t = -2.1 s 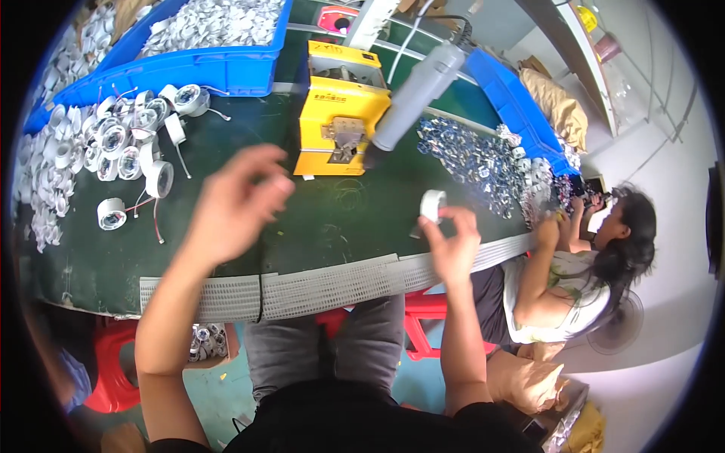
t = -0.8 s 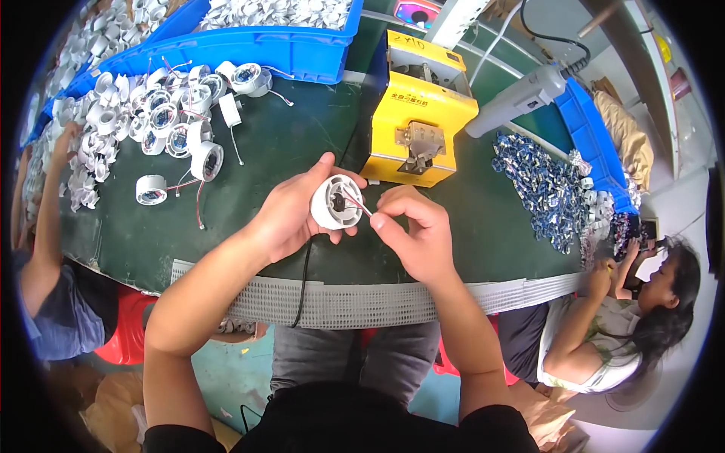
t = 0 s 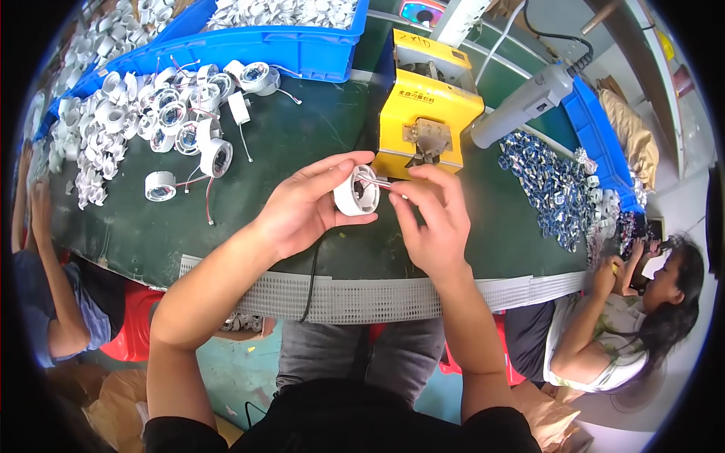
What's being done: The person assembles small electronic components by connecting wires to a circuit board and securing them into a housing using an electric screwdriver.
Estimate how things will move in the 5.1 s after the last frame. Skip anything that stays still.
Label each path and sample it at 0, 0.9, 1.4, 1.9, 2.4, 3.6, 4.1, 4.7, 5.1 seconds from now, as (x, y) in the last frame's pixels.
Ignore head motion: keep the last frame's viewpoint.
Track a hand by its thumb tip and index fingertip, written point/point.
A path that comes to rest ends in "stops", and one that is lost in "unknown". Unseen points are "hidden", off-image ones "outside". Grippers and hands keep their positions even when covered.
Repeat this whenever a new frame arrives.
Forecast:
grey electric screwdriver: (521, 106) (521, 106) (521, 106) (520, 93) (524, 87) (463, 147) (470, 149) (559, 65) (571, 104)
white round housing with wired circuit board: (357, 190) (364, 194) (373, 202) (360, 211) stops
left hand: (346, 159)/(371, 157) (355, 186)/(380, 158) (370, 200)/(387, 155) (367, 206)/(378, 193) (363, 201)/(376, 189) stops
right hand: (395, 198)/(398, 187) (386, 203)/(389, 185) (375, 207)/(391, 177) (478, 120)/(509, 105) (467, 86)/(485, 78) (395, 153)/(419, 123) (398, 155)/(422, 121) (539, 33)/(535, 29) (520, 72)/(547, 65)

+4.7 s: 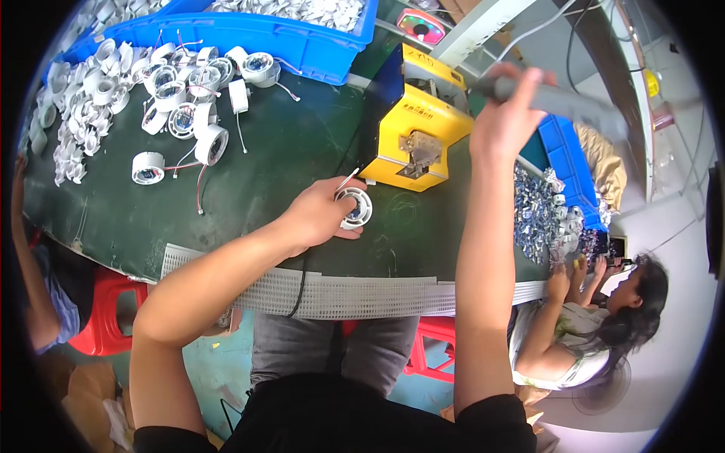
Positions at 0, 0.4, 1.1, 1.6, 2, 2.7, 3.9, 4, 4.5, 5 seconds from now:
grey electric screwdriver: (549, 100) (556, 135) (505, 162) (485, 156) (466, 150) (515, 139) stops
white round housing with wired circuit board: (352, 207) (351, 208) (355, 207) (356, 207) (358, 208) (164, 143) stops
white round housing with wired circuit board: (498, 239) (498, 239) (498, 239) (498, 239) (498, 239) (475, 243) (357, 200) (356, 203) (367, 209) (360, 191)
left hand: (355, 201)/(366, 193) (353, 200)/(364, 193) (357, 200)/(368, 192) (357, 198)/(369, 194) (360, 198)/(372, 193) (345, 181)/(342, 153) (347, 164)/(378, 192) (347, 166)/(374, 197) (359, 176)/(381, 185) (343, 162)/(371, 162)
right hand: (540, 72)/(534, 65) (517, 104)/(540, 100) (446, 148)/(468, 128) unknown

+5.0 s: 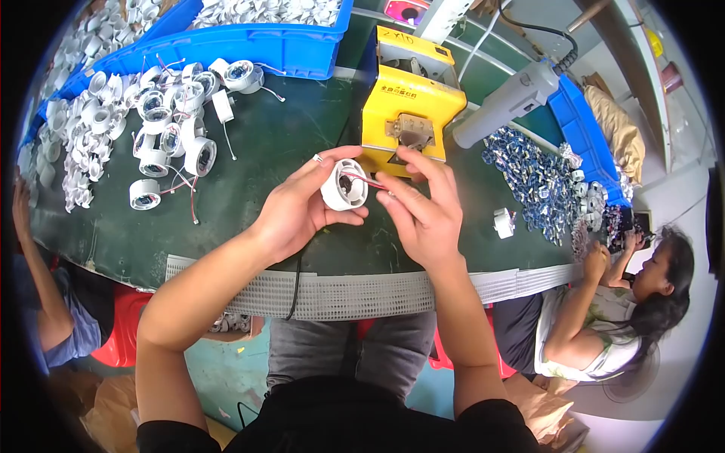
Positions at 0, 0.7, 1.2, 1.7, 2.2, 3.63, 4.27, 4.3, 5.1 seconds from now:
grey electric screwdriver: (506, 104) (506, 104) (510, 98) (515, 85) (485, 144) (511, 102) stops
white round housing with wired circuit board: (344, 186) (359, 198) (354, 206) (353, 214) (355, 210) hidden (223, 117) stops
white round housing with wired circuit board: (503, 223) (503, 223) (503, 223) (503, 223) (503, 223) (494, 226) (343, 195) (342, 191) (349, 197)
left hand: (327, 157)/(361, 153) (352, 191)/(374, 159) (360, 208)/(365, 183) (357, 209)/(365, 196) (357, 204)/(368, 197) (273, 131)/(254, 84) (352, 220)/(381, 195) (350, 218)/(378, 192) (359, 216)/(365, 176)
right hand: (388, 192)/(387, 173) (369, 195)/(382, 167) (468, 117)/(499, 107) (459, 86)/(479, 74) (423, 142)/(450, 113) (487, 227)/(502, 216) (390, 198)/(389, 170) (387, 195)/(384, 171) (399, 188)/(385, 182)

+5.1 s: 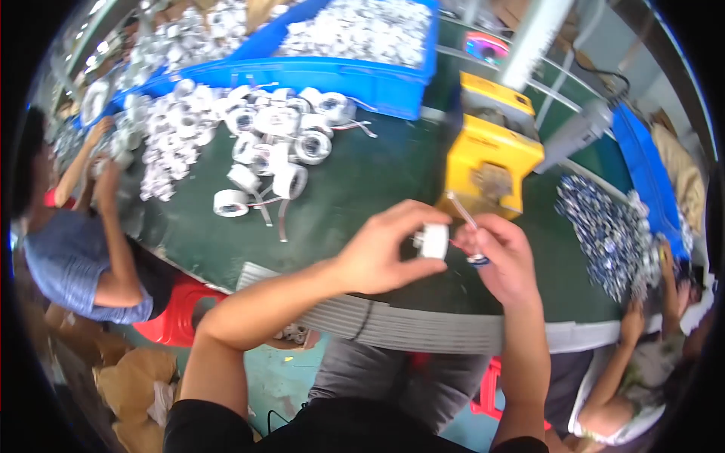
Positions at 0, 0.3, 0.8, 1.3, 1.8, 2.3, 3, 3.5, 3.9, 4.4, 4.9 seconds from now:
grey electric screwdriver: (575, 134) (575, 134) (575, 134) (575, 134) (575, 134) (575, 134) (580, 133) (558, 200) (545, 203) (532, 203) (578, 153)
white round housing with wired circuit board: (432, 241) (425, 235) (425, 232) (426, 220) (436, 231) (440, 241) (431, 252) (431, 248) (434, 249) (435, 249) hidden
left hand: (437, 258)/(447, 222) (415, 199)/(444, 220) (417, 198)/(441, 209) (412, 193)/(436, 195) (422, 211)/(446, 195) (441, 240)/(449, 214) (434, 248)/(439, 236) (435, 245)/(447, 234) (437, 244)/(447, 236) (437, 240)/(446, 235) (380, 204)/(394, 163)
right hand: (476, 236)/(464, 229) (450, 249)/(450, 248) (442, 242)/(445, 241) (452, 236)/(462, 218) (445, 241)/(444, 222) (455, 231)/(460, 218) (525, 139)/(555, 120) (487, 199)/(517, 171) (467, 208)/(494, 174) (444, 227)/(470, 183) (567, 290)/(587, 279)

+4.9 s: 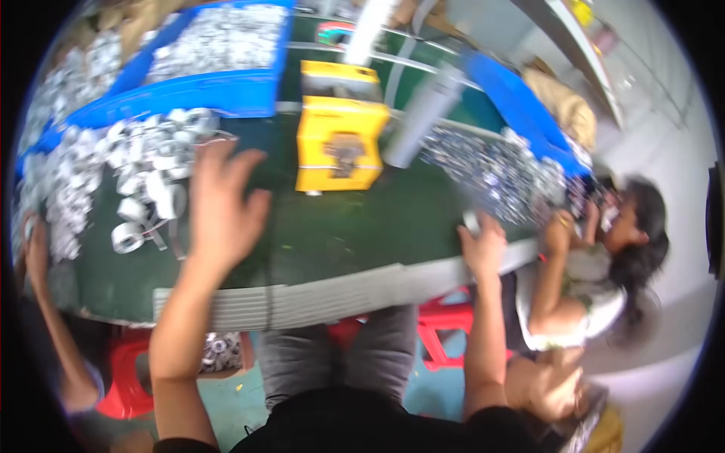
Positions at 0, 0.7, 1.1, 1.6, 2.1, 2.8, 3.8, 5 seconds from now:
grey electric screwdriver: (424, 116) (424, 116) (424, 116) (424, 116) (424, 116) (424, 116) (437, 103) (397, 151)
white round housing with wired circuit board: (471, 223) (314, 218) (320, 210) (289, 202) (298, 205) (297, 196) (317, 220) (319, 227)
left hand: (257, 195)/(260, 155) (333, 236)/(337, 196) (323, 231)/(339, 220) (270, 172)/(309, 190) (285, 177)/(310, 187) (286, 187)/(299, 167) (317, 214)/(323, 201) (319, 217)/(328, 212)
right hand: (463, 230)/(480, 215) (343, 174)/(342, 163) (341, 202)/(339, 204) (321, 213)/(324, 215) (316, 218)/(322, 218) (317, 206)/(317, 192) (399, 127)/(423, 114) (339, 172)/(360, 140)

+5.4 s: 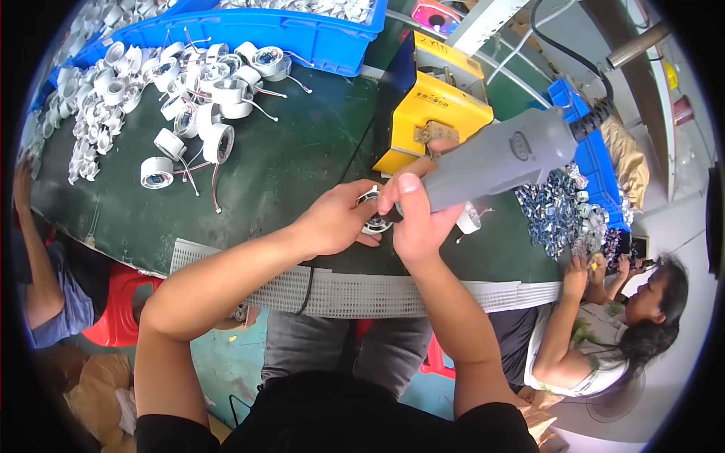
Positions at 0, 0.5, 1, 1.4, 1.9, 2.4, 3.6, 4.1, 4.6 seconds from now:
grey electric screwdriver: (489, 162) (547, 112) (547, 112) (547, 112) (547, 112) (547, 112) (547, 112) (547, 112) (539, 113)
white round housing with wired circuit board: (375, 211) (308, 194) (232, 175) stops
white round housing with wired circuit board: (468, 217) (469, 217) (395, 222) (383, 203) (390, 198) (383, 181) (392, 187) (398, 197) (377, 198)
left hand: (378, 200)/(385, 198) (294, 137)/(291, 92) (389, 208)/(403, 199) (373, 206)/(405, 177) (383, 215)/(409, 188) (350, 156)/(372, 156) (360, 172)/(379, 155) (376, 186)/(399, 160) (376, 197)/(388, 177)
right hand: (408, 172)/(431, 137) (447, 214)/(469, 175) (393, 249)/(406, 195) (401, 195)/(391, 186) (393, 207)/(387, 187) (398, 197)/(403, 192) (390, 200)/(393, 182) (386, 199)/(399, 174) (484, 131)/(514, 121)

